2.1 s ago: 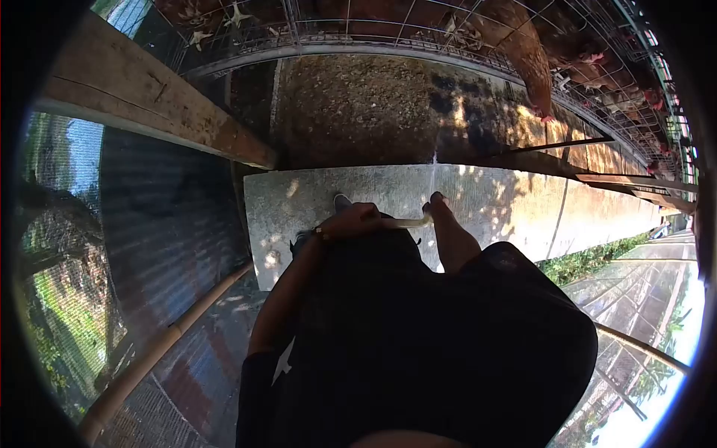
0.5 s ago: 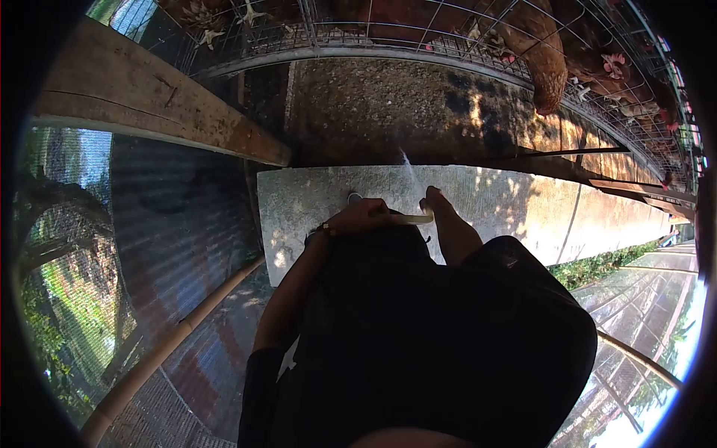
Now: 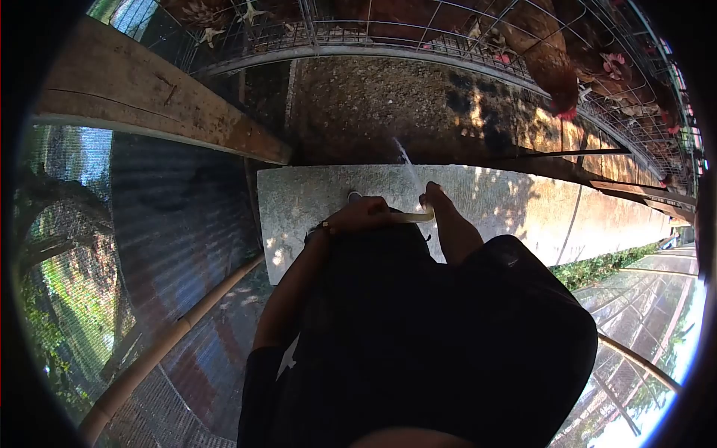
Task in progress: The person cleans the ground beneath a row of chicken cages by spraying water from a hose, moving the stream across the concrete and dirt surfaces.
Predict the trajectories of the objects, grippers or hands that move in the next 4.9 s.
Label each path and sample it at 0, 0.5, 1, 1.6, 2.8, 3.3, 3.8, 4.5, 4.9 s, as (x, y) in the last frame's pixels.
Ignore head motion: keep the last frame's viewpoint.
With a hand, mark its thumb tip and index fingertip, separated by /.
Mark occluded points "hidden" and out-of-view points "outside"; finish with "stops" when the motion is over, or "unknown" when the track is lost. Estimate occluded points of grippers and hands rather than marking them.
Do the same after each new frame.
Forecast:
pale yellow water hose: (413, 217) (415, 216) (417, 216) (418, 215) (422, 213) (421, 214) (424, 213) (426, 213) (429, 212)
right hand: (427, 187)/(427, 188) (428, 181)/(427, 184) (430, 178)/(431, 181) (432, 175)/(430, 177) (433, 163)/(433, 167) (434, 160)/(433, 165) (436, 157)/(434, 164) (438, 151)/(433, 157) (439, 149)/(434, 156)

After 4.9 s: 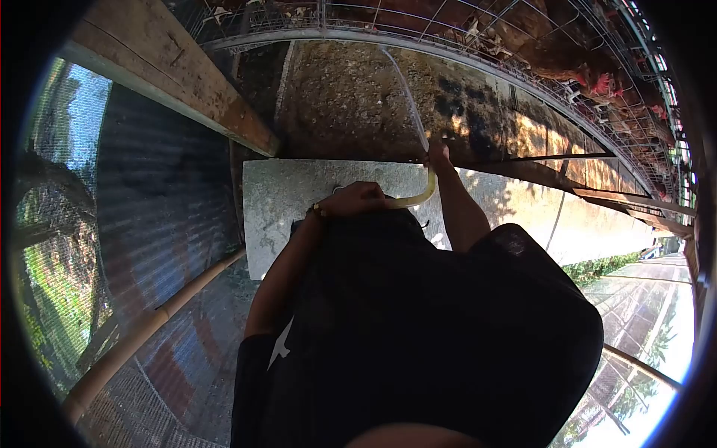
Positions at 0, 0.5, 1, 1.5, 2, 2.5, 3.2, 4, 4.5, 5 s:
pale yellow water hose: (420, 199) (415, 204) (411, 206) (412, 207) (414, 207) (415, 206) (417, 205) (419, 204) (413, 208) (410, 212)
right hand: (430, 142)/(424, 149) (423, 157)/(421, 166) (417, 177)/(417, 180) (419, 174)/(417, 178) (420, 167)/(418, 174) (420, 164)/(423, 169) (422, 157)/(424, 165) (426, 148)/(422, 158) (421, 170)/(417, 174) (418, 183)/(416, 184)

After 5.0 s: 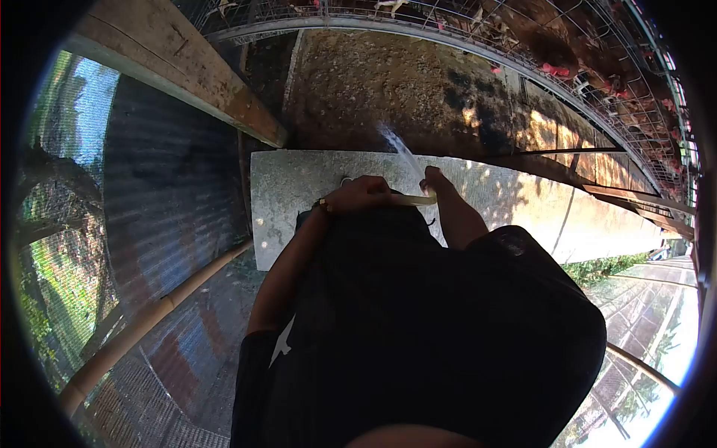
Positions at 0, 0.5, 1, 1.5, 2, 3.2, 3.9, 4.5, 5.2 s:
right hand: (425, 172)/(423, 173) (425, 172)/(425, 174) (424, 167)/(420, 174) (424, 165)/(420, 170) (421, 170)/(418, 177) (424, 155)/(420, 163) (424, 145)/(420, 155) stops

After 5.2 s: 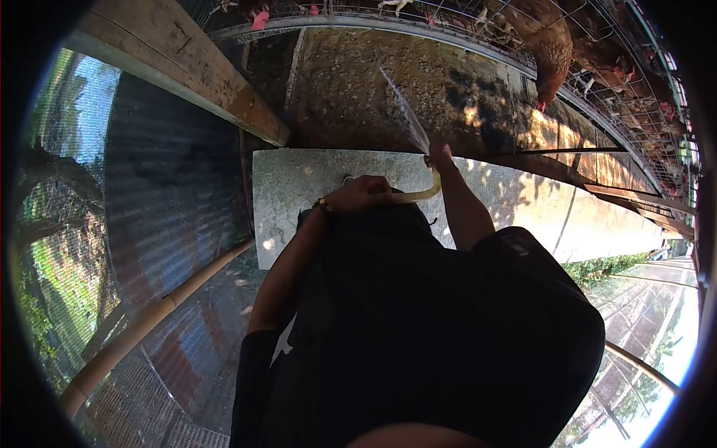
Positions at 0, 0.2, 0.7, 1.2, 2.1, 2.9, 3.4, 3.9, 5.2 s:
pale yellow water hose: (423, 195) (424, 189) (422, 165) (425, 168) (417, 187) stops
left hand: (396, 197)/(388, 200) (396, 194)/(389, 198) (397, 179)/(389, 190) (403, 181)/(393, 191) (404, 187)/(391, 189) stops
right hand: (430, 143)/(425, 151) (428, 138)/(429, 146) (422, 121)/(423, 123) (423, 120)/(425, 121) (410, 155)/(418, 153) (410, 145)/(417, 140) (408, 146)/(418, 145) (411, 148)/(418, 144) (418, 138)/(420, 138)

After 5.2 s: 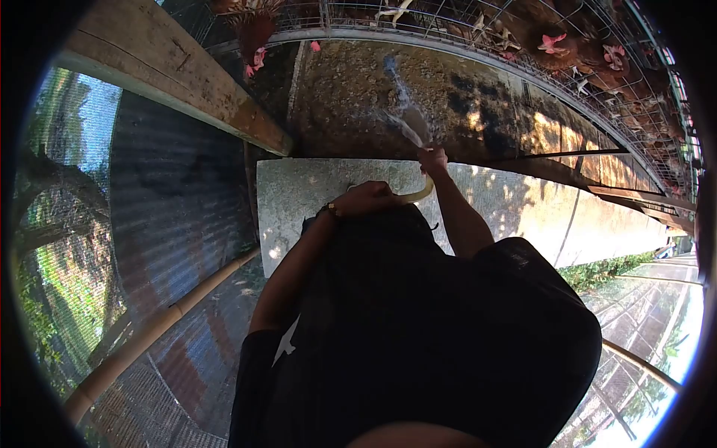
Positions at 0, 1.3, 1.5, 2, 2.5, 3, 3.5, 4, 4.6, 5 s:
pale yellow water hose: (418, 196) (375, 200) (349, 221) (327, 233) (323, 236) (319, 234) stops
left hand: (402, 201)/(389, 203) (351, 223)/(341, 219) (325, 242)/(315, 240) (303, 255)/(294, 253) (297, 256)/(294, 251) (293, 254)/(288, 249) stops
right hand: (420, 149)/(422, 148) (424, 147)/(423, 146) (402, 173)/(402, 174) (369, 195)/(369, 198) (365, 200)/(364, 205) (365, 198)/(361, 201) stops

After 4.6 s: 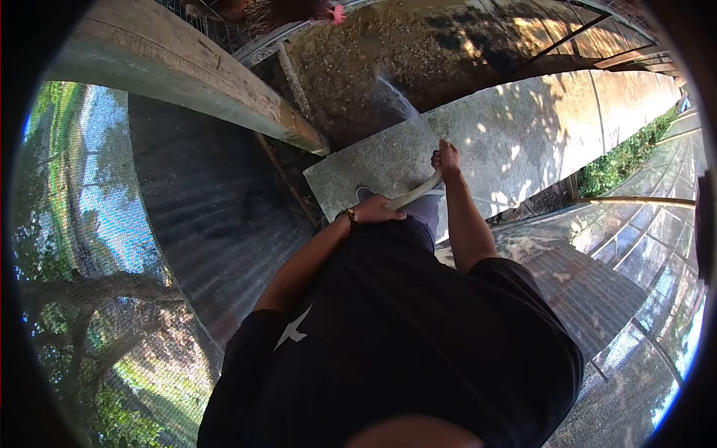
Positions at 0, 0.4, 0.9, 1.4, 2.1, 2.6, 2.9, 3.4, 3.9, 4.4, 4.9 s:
right hand: (442, 138)/(442, 146) (441, 134)/(442, 142) (441, 128)/(442, 136) (444, 120)/(443, 129) (444, 120)/(443, 128) (445, 132)/(443, 137) (445, 138)/(445, 143) (444, 143)/(442, 147) (444, 136)/(444, 143) (443, 132)/(445, 140) (442, 130)/(442, 136)

